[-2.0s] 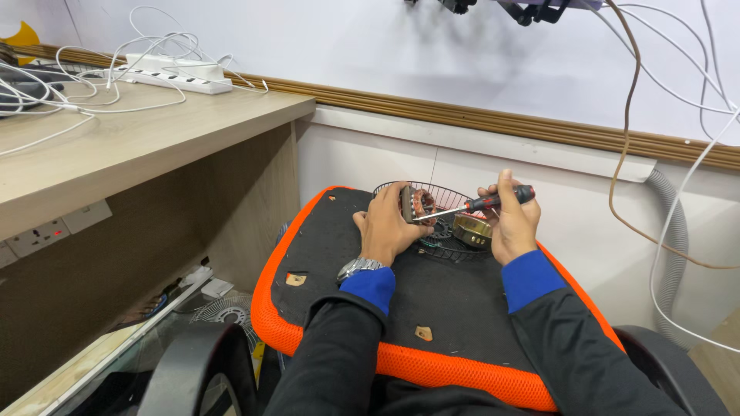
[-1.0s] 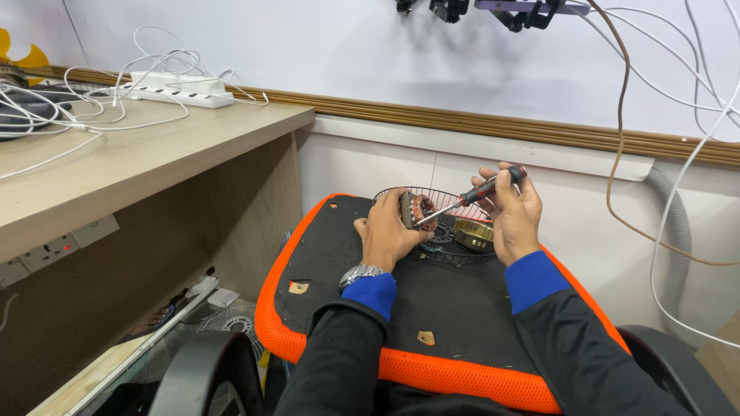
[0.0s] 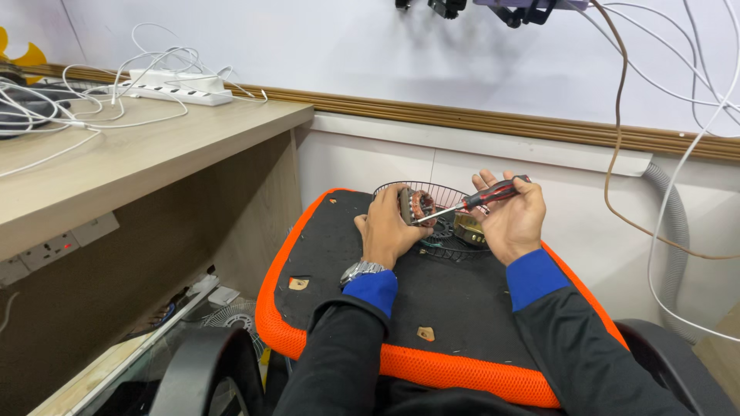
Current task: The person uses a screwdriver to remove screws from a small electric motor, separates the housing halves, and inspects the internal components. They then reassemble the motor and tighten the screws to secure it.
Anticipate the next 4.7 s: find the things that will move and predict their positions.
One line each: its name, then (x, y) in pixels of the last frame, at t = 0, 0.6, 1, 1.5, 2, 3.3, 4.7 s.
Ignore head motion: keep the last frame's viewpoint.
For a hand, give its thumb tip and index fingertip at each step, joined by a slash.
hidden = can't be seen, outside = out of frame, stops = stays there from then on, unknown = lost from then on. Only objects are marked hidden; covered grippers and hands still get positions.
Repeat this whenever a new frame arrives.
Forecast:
red and black screwdriver: (475, 200) (474, 211) (442, 208) (498, 187) (473, 195) (476, 206) (474, 199)
right hand: (523, 179)/(504, 172) (520, 179)/(508, 185) (461, 193)/(461, 175) (540, 176)/(535, 174) (503, 173)/(512, 161) (510, 177)/(500, 184) (522, 177)/(512, 163)

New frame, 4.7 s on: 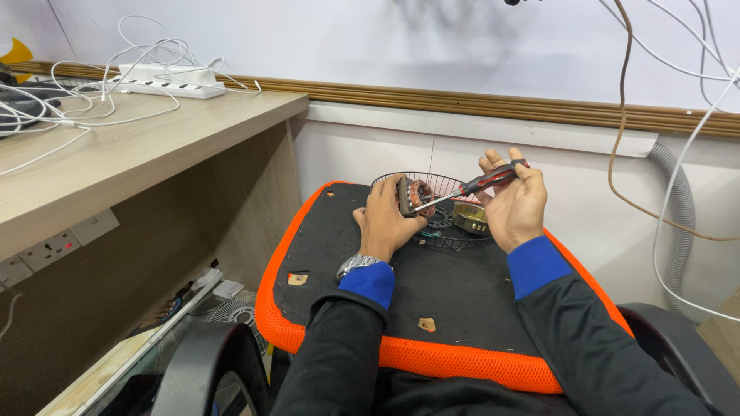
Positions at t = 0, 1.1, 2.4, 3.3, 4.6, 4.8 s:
right hand: (522, 162)/(511, 147) (514, 167)/(507, 152) (511, 163)/(502, 156) (520, 160)/(506, 161) (515, 165)/(506, 152) (504, 164)/(499, 159)

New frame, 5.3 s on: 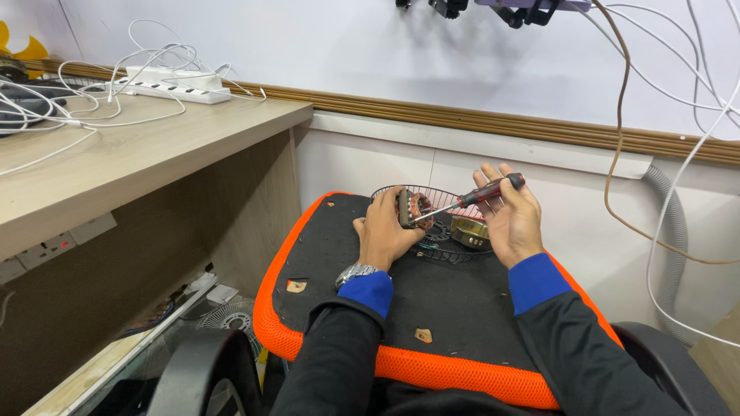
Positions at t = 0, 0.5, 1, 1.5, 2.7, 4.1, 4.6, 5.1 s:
right hand: (507, 181)/(502, 167) (509, 182)/(504, 170) (509, 180)/(503, 170) (512, 181)/(504, 171) (496, 183)/(500, 183) (516, 186)/(512, 169) (511, 183)/(506, 178) (503, 184)/(501, 184)

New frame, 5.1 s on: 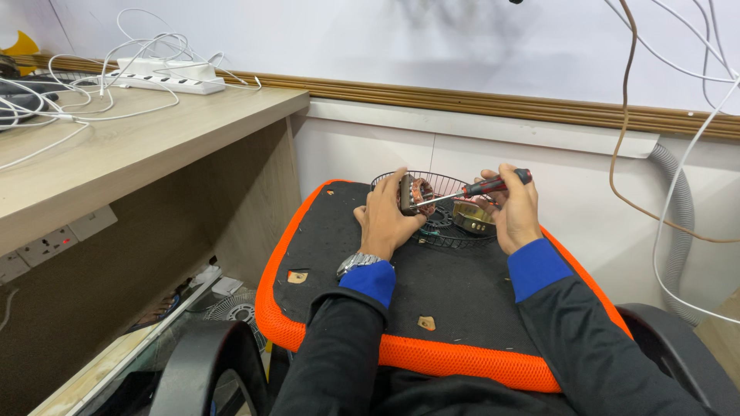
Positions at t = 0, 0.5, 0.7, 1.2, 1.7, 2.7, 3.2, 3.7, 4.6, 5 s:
right hand: (505, 167)/(503, 167) (500, 167)/(500, 176) (519, 172)/(506, 157) (515, 164)/(509, 164) (499, 164)/(500, 177) (515, 165)/(509, 149) (512, 173)/(514, 149) (511, 168)/(515, 151) (506, 165)/(508, 163) (498, 164)/(502, 166)

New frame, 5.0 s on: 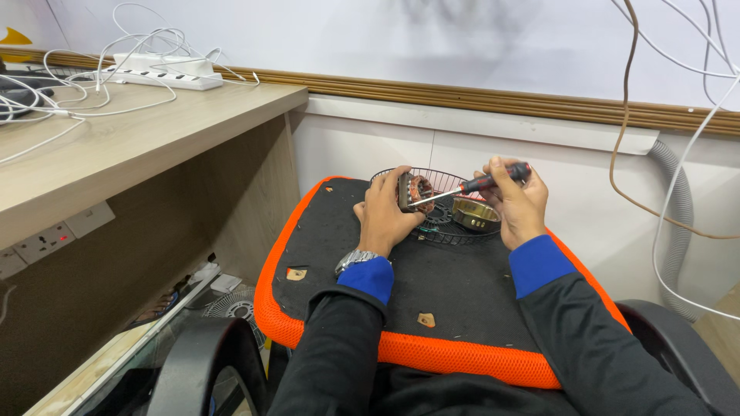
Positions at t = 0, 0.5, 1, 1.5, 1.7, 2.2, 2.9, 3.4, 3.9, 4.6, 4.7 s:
right hand: (496, 162)/(500, 163) (502, 162)/(504, 163) (502, 165)/(499, 163) (518, 159)/(504, 152) (516, 161)/(505, 167) (513, 157)/(503, 164) (519, 161)/(510, 167) (495, 165)/(496, 170) (502, 160)/(499, 166) (512, 159)/(508, 170) (518, 162)/(509, 157)

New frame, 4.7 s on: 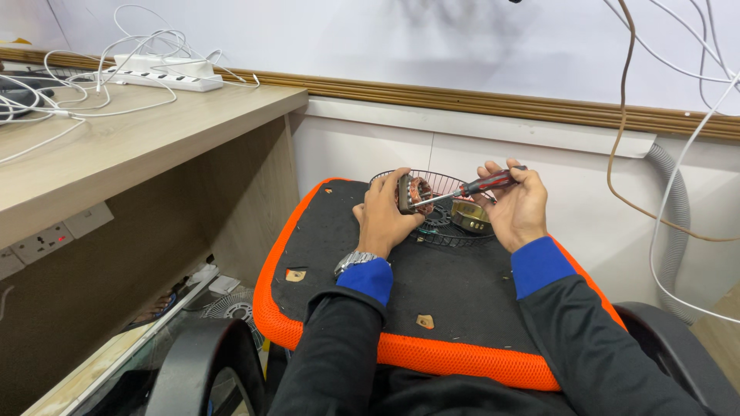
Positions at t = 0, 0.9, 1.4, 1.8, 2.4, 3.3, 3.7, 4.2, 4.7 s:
red and black screwdriver: (474, 186) (475, 193) (528, 163) (524, 176) (492, 178) (474, 166) (563, 147) (507, 150) (476, 175)
right hand: (516, 164)/(507, 159) (509, 161)/(491, 182) (571, 175)/(547, 181) (485, 172)/(488, 158) (478, 169)/(470, 167) (454, 165)/(456, 159) (545, 139)/(539, 132) (486, 144)/(484, 139) (459, 172)/(461, 170)

